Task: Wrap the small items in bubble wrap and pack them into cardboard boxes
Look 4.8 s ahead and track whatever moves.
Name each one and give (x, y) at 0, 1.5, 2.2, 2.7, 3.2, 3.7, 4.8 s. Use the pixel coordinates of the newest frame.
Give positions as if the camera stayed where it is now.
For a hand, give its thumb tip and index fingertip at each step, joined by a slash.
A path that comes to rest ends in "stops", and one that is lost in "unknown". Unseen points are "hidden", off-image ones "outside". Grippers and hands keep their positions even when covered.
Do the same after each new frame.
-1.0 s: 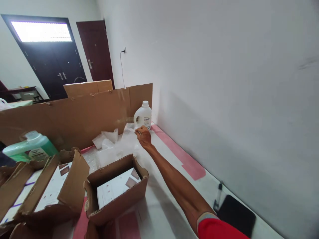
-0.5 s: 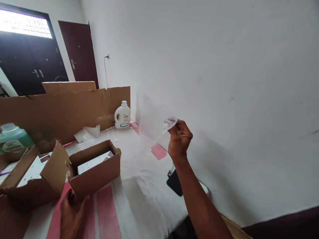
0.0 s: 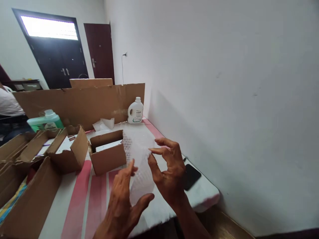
clear bubble wrap sheet: (139, 163) (113, 210) (111, 205) (111, 206) (113, 216) (109, 202) (110, 197)
left hand: (146, 192)/(136, 167) (100, 225)/(102, 211) (105, 206)/(97, 187) (81, 237)/(78, 205) outside/(77, 229) (72, 223)/(68, 227) (94, 217)/(94, 197)
right hand: (153, 152)/(150, 151) (140, 205)/(133, 199) (129, 191)/(133, 173) (141, 209)/(140, 178) (157, 224)/(144, 202) (149, 192)/(147, 198) (107, 220)/(110, 196)

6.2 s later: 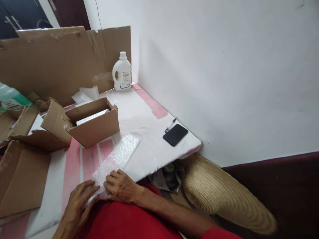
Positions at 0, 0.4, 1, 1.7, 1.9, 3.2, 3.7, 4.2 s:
clear bubble wrap sheet: (112, 166) (114, 165) (123, 154) (127, 151) (126, 156) (123, 154) (125, 154) (149, 141)
left hand: (94, 197)/(98, 187) (101, 175)/(97, 156) (116, 162)/(114, 156) (127, 176)/(131, 167) (129, 176)/(131, 166) (123, 148)/(126, 141) (128, 160)/(121, 145) (110, 159)/(108, 148)
right hand: (102, 202)/(106, 187) (121, 169)/(122, 175) (131, 153)/(131, 149) (125, 155)/(124, 146) (122, 155)/(119, 144) (123, 164)/(124, 146) (127, 163)/(125, 148) (134, 139)/(133, 143)

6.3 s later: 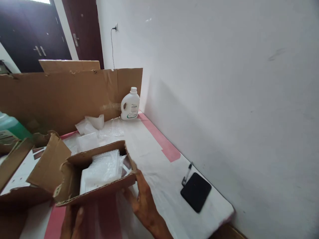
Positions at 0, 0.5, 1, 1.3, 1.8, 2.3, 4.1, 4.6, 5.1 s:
small open cardboard box: (96, 175) (143, 137) (160, 123) (161, 120) (161, 123) stops
black smartphone: (196, 192) (196, 192) (196, 192) (196, 192) (196, 192) (195, 187) outside outside outside
right hand: (125, 189)/(133, 165) (159, 153)/(165, 144) (166, 140)/(170, 133) (165, 137)/(170, 131) (201, 188)/(199, 179) (230, 217)/(220, 208) outside unknown

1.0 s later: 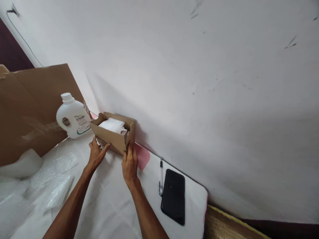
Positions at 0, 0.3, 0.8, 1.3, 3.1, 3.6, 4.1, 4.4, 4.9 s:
black smartphone: (173, 197) (173, 197) (173, 197) (171, 192) hidden hidden outside outside (171, 188)
left hand: (110, 144)/(95, 135) (115, 140)/(106, 133) (155, 189)/(147, 171) (183, 206)/(169, 187) unknown
right hand: (127, 152)/(129, 141) (126, 147)/(129, 137) (175, 218)/(168, 207) (212, 235)/(200, 225) unknown

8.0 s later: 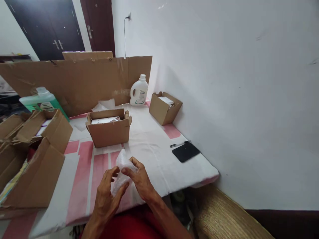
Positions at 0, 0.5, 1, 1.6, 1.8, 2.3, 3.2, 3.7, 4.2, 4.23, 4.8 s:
clear bubble wrap sheet: (122, 171) (116, 187) (112, 191) (112, 188) (115, 184) (121, 175) (118, 176) (119, 182) (121, 185) (121, 184) (118, 177)
left hand: (126, 182)/(120, 169) (97, 180)/(96, 182) (79, 177)/(77, 185) (79, 173)/(75, 186) (90, 163)/(84, 177) (106, 167)/(107, 156) (97, 170)/(86, 162) (99, 216)/(99, 187) (85, 202)/(86, 196) (85, 200)/(86, 195) (88, 180)/(86, 180)
right hand: (121, 169)/(126, 168) (130, 171)/(130, 174) (137, 172)/(141, 180) (136, 159)/(137, 166) (133, 153)/(134, 157) (104, 166)/(107, 154) (133, 161)/(139, 148) (149, 204)/(144, 172) (155, 187)/(150, 180) (154, 184)/(151, 180) (152, 172)/(154, 177)

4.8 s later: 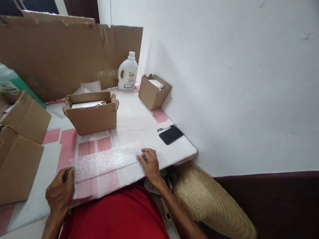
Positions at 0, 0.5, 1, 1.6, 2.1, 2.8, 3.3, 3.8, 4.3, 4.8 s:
clear bubble wrap sheet: (106, 163) (103, 163) (105, 162) (107, 162) (111, 161) (118, 153) (119, 152) (119, 148) (119, 150) (120, 151)
left hand: (72, 169)/(71, 169) (93, 175)/(87, 159) (101, 173)/(89, 158) (101, 190)/(99, 170) (96, 192)/(102, 176) (108, 170)/(106, 164) (113, 153)/(110, 150) (120, 174)/(122, 164) (115, 168)/(120, 159) (116, 154)/(120, 152)
right hand: (139, 155)/(141, 159) (96, 182)/(98, 161) (118, 164)/(124, 146) (124, 148)/(122, 134) (111, 180)/(109, 160) (126, 159)/(127, 170) (124, 145)/(125, 146) (116, 153)/(115, 144) (115, 146)/(114, 134) (119, 156)/(114, 144)

